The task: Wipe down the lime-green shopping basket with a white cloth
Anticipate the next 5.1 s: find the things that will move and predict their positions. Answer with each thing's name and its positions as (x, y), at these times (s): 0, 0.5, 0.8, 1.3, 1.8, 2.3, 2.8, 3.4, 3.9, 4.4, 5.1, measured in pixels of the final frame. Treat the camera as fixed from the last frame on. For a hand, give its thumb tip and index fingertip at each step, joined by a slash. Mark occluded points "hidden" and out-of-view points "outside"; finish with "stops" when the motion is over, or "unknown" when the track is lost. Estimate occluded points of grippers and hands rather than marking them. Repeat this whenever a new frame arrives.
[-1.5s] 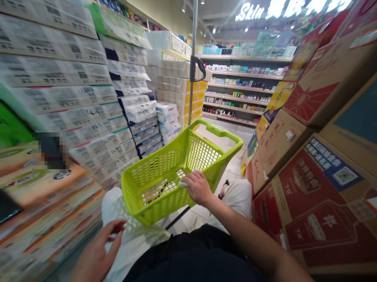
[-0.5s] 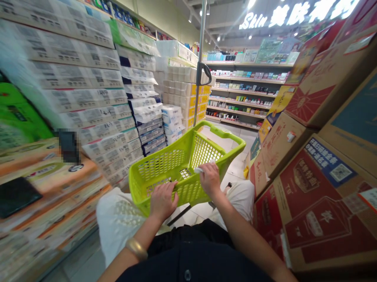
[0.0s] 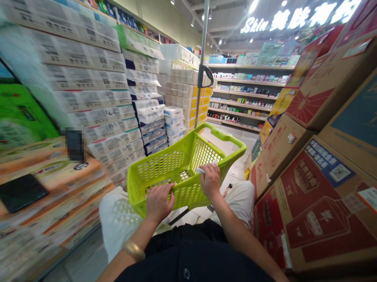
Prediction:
lime-green shopping basket cart: (181, 174) (180, 174) (179, 174) (180, 174) (181, 174) (181, 173) (182, 173) (182, 173) (188, 171) (194, 169) (199, 163)
white cloth: (200, 171) (201, 170) (187, 178) (187, 179) (198, 173) (205, 167) (212, 164) (222, 158) (233, 152) (248, 155) (245, 157)
left hand: (172, 193)/(175, 186) (170, 194)/(173, 186) (169, 195)/(173, 186) (170, 195)/(174, 186) (171, 195)/(175, 186) (172, 195)/(176, 186) (172, 196)/(176, 186) (172, 196)/(177, 186) (174, 188)/(179, 178) (173, 186)/(177, 169) (190, 195)/(191, 175)
right hand: (201, 173)/(196, 171) (203, 172)/(198, 170) (192, 179)/(187, 177) (190, 181)/(185, 179) (200, 173)/(196, 172) (206, 170)/(202, 168) (213, 166)/(208, 164) (223, 159)/(219, 158) (234, 152)/(231, 152) (248, 157)/(245, 154) (246, 159)/(242, 156)

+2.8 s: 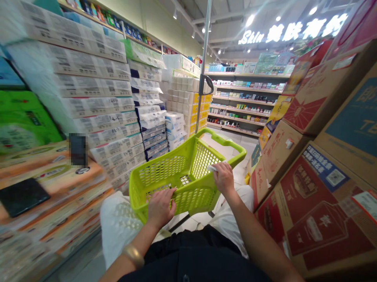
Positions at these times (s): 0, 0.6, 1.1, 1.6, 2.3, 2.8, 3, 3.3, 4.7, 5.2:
lime-green shopping basket cart: (182, 178) (183, 177) (188, 175) (194, 173) (199, 168) (199, 162) (197, 161) stops
white cloth: (212, 168) (222, 163) (233, 157) (248, 159) (245, 161) (225, 163) (215, 163) (229, 158) (224, 154) (218, 153)
left hand: (172, 200)/(177, 190) (173, 201)/(177, 190) (174, 193)/(179, 183) (173, 190)/(178, 174) (190, 200)/(191, 180) (213, 186)/(216, 165) (216, 185)/(214, 159) (208, 183)/(208, 171) (195, 178)/(192, 171) (190, 177)/(187, 171)
right hand: (213, 170)/(208, 168) (223, 164)/(219, 162) (234, 157)/(231, 156) (248, 162)/(244, 158) (245, 164)/(242, 161) (228, 163)/(225, 162) (218, 168)/(213, 163) (233, 161)/(227, 158) (229, 157)/(223, 153) (219, 153)/(215, 154)

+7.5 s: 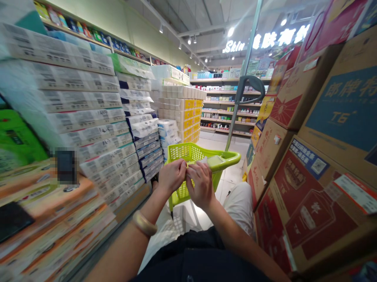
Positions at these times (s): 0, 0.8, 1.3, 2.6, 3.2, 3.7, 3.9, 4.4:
white cloth: (199, 162) (207, 162) (191, 165) (197, 167) (190, 165) (187, 163) (195, 159) (210, 159)
right hand: (191, 175)/(187, 169) (211, 164)/(206, 162) (194, 165)/(191, 165) (203, 170)/(197, 165) (192, 166)/(187, 165) (187, 163)/(188, 167) (196, 158)/(197, 164) (215, 160)/(211, 158)

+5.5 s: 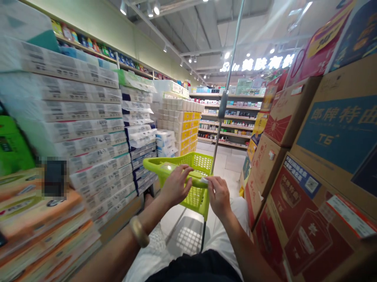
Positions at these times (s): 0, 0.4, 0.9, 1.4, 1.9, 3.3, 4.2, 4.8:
lime-green shopping basket cart: (190, 179) (195, 182) (195, 185) (193, 184) (190, 184) (184, 183) (182, 181) (188, 184)
white cloth: (204, 181) (211, 177) (200, 154) (192, 147) (197, 136) (190, 75) (190, 118) (179, 175)
left hand: (190, 177)/(193, 171) (197, 176)/(192, 184) (187, 182)/(186, 189) (184, 183)/(182, 190) (183, 184)/(180, 193) (156, 117)/(157, 102) (157, 114)/(154, 107) (175, 155)/(170, 139)
right hand: (211, 182)/(205, 179) (217, 171)/(209, 170) (205, 154)/(200, 143) (188, 157)/(193, 139) (204, 124)/(191, 126) (185, 80)/(182, 68) (192, 105)/(183, 105) (179, 165)/(172, 171)

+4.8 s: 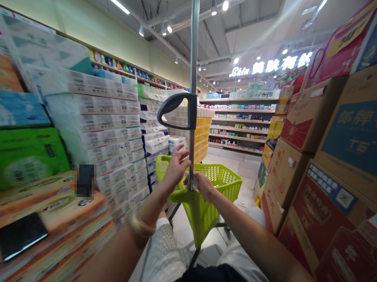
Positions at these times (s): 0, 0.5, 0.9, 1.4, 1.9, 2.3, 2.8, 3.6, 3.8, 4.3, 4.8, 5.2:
white cloth: (193, 181) (201, 188) (192, 190) (188, 191) (189, 193) (196, 194) (196, 198) (198, 191) (186, 190) (187, 192) (190, 192) (203, 192)
left hand: (189, 161)/(184, 146) (195, 182)/(197, 180) (192, 183)/(195, 179) (189, 185)/(189, 185) unknown
right hand: (192, 171)/(186, 177) (204, 190)/(199, 190) (195, 194)/(189, 190) (191, 195)/(184, 190) (188, 201)/(187, 182) (188, 198)/(195, 178) (189, 197)/(185, 197) (200, 198)/(194, 189) (189, 201)/(184, 188) (193, 201)/(186, 191) (195, 199)/(188, 191) (206, 199)/(199, 190)

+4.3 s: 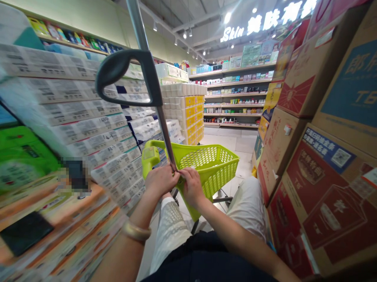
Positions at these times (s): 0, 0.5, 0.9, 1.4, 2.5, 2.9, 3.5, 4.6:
white cloth: (181, 173) (185, 172) (198, 170) (201, 175) (192, 172) (198, 171) stops
left hand: (176, 171)/(172, 171) (176, 172)/(172, 173) (176, 172)/(172, 173) (176, 172)/(171, 172) (176, 172)/(171, 174) (175, 173)/(170, 174) (174, 173)/(169, 174) (168, 172)/(164, 171)
right hand: (189, 180)/(180, 172) (191, 178)/(182, 172) (201, 177)/(193, 170) (200, 182)/(192, 176) (198, 177)/(190, 171) (202, 176)/(193, 170) (199, 177)/(190, 171) (203, 177)/(194, 172)

